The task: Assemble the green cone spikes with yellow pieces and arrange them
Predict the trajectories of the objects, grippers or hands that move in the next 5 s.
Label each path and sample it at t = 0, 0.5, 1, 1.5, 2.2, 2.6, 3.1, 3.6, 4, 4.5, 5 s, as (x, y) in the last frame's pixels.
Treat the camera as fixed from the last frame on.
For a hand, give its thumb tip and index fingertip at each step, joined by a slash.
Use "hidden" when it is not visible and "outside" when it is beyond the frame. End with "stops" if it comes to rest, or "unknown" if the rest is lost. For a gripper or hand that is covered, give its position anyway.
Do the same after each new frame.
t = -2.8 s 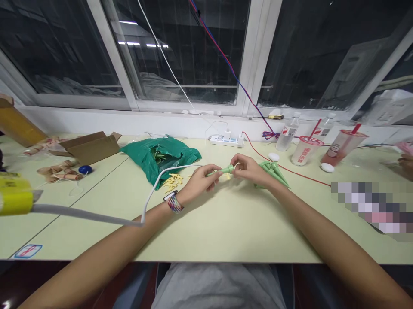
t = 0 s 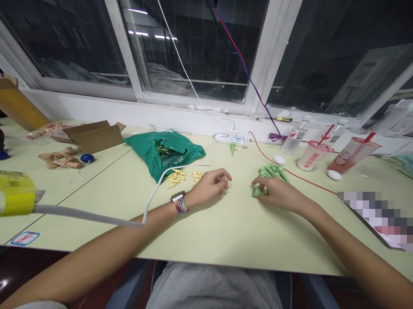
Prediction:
green cone spike: (257, 191) (232, 177) (192, 167) (186, 156) (193, 160) (216, 178) (222, 178) (220, 180) (217, 182) (220, 185) (220, 185)
small yellow plastic piece: hidden hidden hidden hidden (211, 175) (231, 173) (227, 177) (225, 176) (230, 177) (224, 175) (225, 178)
left hand: (229, 181)/(232, 183) (232, 172)/(229, 175) (202, 160)/(197, 164) (191, 147)/(193, 156) (197, 149)/(203, 155) (218, 166)/(224, 166) (222, 173)/(227, 166) (222, 174)/(228, 168) (221, 176)/(226, 167) (222, 179)/(228, 169) (222, 179)/(221, 169)
right hand: (260, 195)/(252, 187) (227, 175)/(227, 163) (211, 182)/(208, 181) (184, 181)/(181, 181) (211, 178)/(212, 173) (230, 176)/(232, 171) (226, 178)/(228, 176) (227, 178)/(229, 176) (229, 177)/(230, 176) (227, 179)/(228, 179) (227, 180)/(228, 179)

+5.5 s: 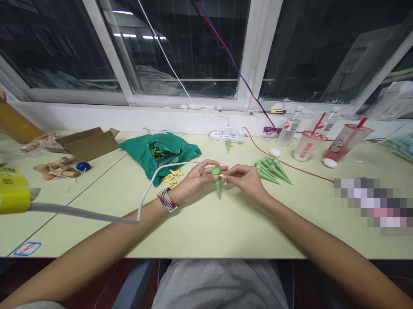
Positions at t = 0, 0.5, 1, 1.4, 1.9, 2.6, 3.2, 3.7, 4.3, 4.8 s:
green cone spike: (217, 181) (217, 181) (221, 177) (218, 177) (218, 179) (219, 180) (218, 181) (205, 164) (196, 160) (197, 159)
small yellow plastic piece: (221, 176) (221, 178) (225, 173) (224, 171) (223, 174) (223, 175) (223, 175) (211, 158) (204, 154) (204, 154)
left hand: (221, 176)/(220, 167) (223, 178)/(226, 168) (220, 174)/(222, 163) (219, 172)/(221, 162) (219, 174)/(222, 163) (221, 176)/(222, 167) (221, 176)/(223, 166) (207, 158)/(209, 148) (198, 151)/(202, 143) (199, 152)/(202, 143)
right hand: (222, 179)/(224, 177) (221, 181)/(224, 179) (225, 173)/(227, 170) (224, 173)/(224, 170) (223, 175)/(227, 175) (223, 177)/(225, 176) (222, 178)/(225, 176) (212, 186)/(207, 178) (200, 199)/(192, 187) (202, 197)/(195, 199)

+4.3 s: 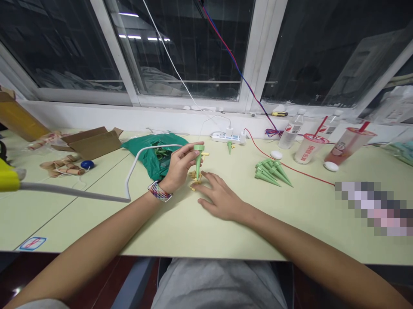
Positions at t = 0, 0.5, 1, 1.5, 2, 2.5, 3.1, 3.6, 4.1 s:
green cone spike: (198, 160) (199, 160) (207, 167) (212, 173) (211, 176) (213, 177) (213, 180) (212, 178) (213, 175)
small yellow plastic piece: (205, 154) (206, 155) (214, 162) (217, 169) (218, 172) stops
small yellow plastic piece: hidden (199, 187) (216, 181) (223, 171) (223, 173) stops
left hand: (200, 152)/(204, 144) (201, 153)/(204, 144) (208, 161)/(211, 151) (214, 168)/(216, 162) (217, 170)/(218, 164) (218, 171)/(218, 165) (220, 176)/(218, 167) stops
right hand: (201, 200)/(193, 187) (203, 198)/(196, 199) (219, 184)/(214, 183) (225, 172)/(222, 168) (224, 174)/(221, 170) (222, 175)/(221, 171) (221, 176)/(220, 174) (225, 176)/(219, 175) (226, 170)/(225, 181)

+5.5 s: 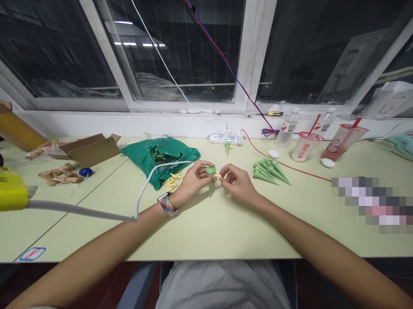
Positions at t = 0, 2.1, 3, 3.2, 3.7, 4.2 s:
green cone spike: (210, 179) (212, 180) (213, 178) (214, 177) (215, 188) (214, 188)
small yellow plastic piece: (216, 176) (217, 178) (217, 180) (218, 181) (220, 183) (219, 186)
left hand: (218, 177)/(214, 167) (218, 181)/(217, 171) (217, 180)/(216, 169) (216, 180)/(217, 170) (220, 184)/(221, 176) (220, 184)/(220, 176)

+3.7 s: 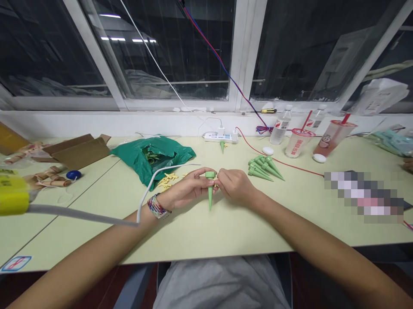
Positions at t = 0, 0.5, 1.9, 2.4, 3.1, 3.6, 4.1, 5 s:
green cone spike: (210, 187) (209, 187) (210, 185) (208, 183) (208, 184) (226, 155) (229, 149) (228, 148)
left hand: (215, 182)/(216, 174) (214, 183)/(215, 175) (215, 182)/(215, 175) (216, 178)/(212, 169) (217, 179)/(215, 166) (210, 172)/(207, 160) (210, 177)/(212, 170) (211, 177)/(213, 173)
right hand: (215, 180)/(220, 186) (214, 181)/(218, 186) (216, 180)/(219, 186) (215, 174)/(218, 185) (213, 175)/(213, 173) (233, 150)/(235, 152) (234, 146)/(234, 148) (234, 146)/(234, 145)

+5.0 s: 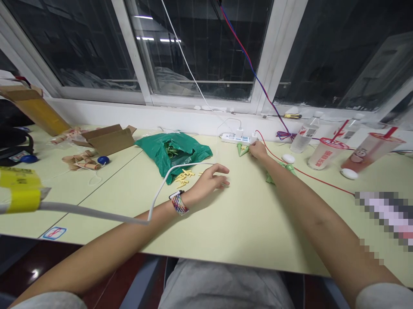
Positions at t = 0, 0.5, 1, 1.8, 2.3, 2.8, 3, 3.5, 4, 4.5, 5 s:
green cone spike: hidden hidden (272, 179) (246, 198) (222, 174) (198, 150) (196, 151) (205, 150) (224, 169) (231, 181) (231, 181)
small yellow plastic piece: hidden hidden hidden hidden hidden hidden hidden (200, 182) (246, 173) (239, 178) (238, 179)
left hand: (228, 178)/(229, 173) (235, 184)/(235, 183) (237, 186)/(236, 187) (243, 191)/(242, 182) (227, 167)/(224, 163) (206, 143)/(204, 134) (203, 144)/(203, 135) (205, 146)/(202, 138) (225, 166)/(224, 155) (235, 181)/(229, 170) (235, 183)/(231, 174)
right hand: (250, 148)/(250, 147) (261, 154)/(260, 156) (267, 183)/(262, 175) (242, 183)/(242, 178) (232, 172)/(232, 174) (193, 185)/(185, 185) (190, 182)/(185, 184) (206, 182)/(198, 181) (247, 173)/(244, 170) (241, 178)/(238, 176) (239, 179)/(237, 177)

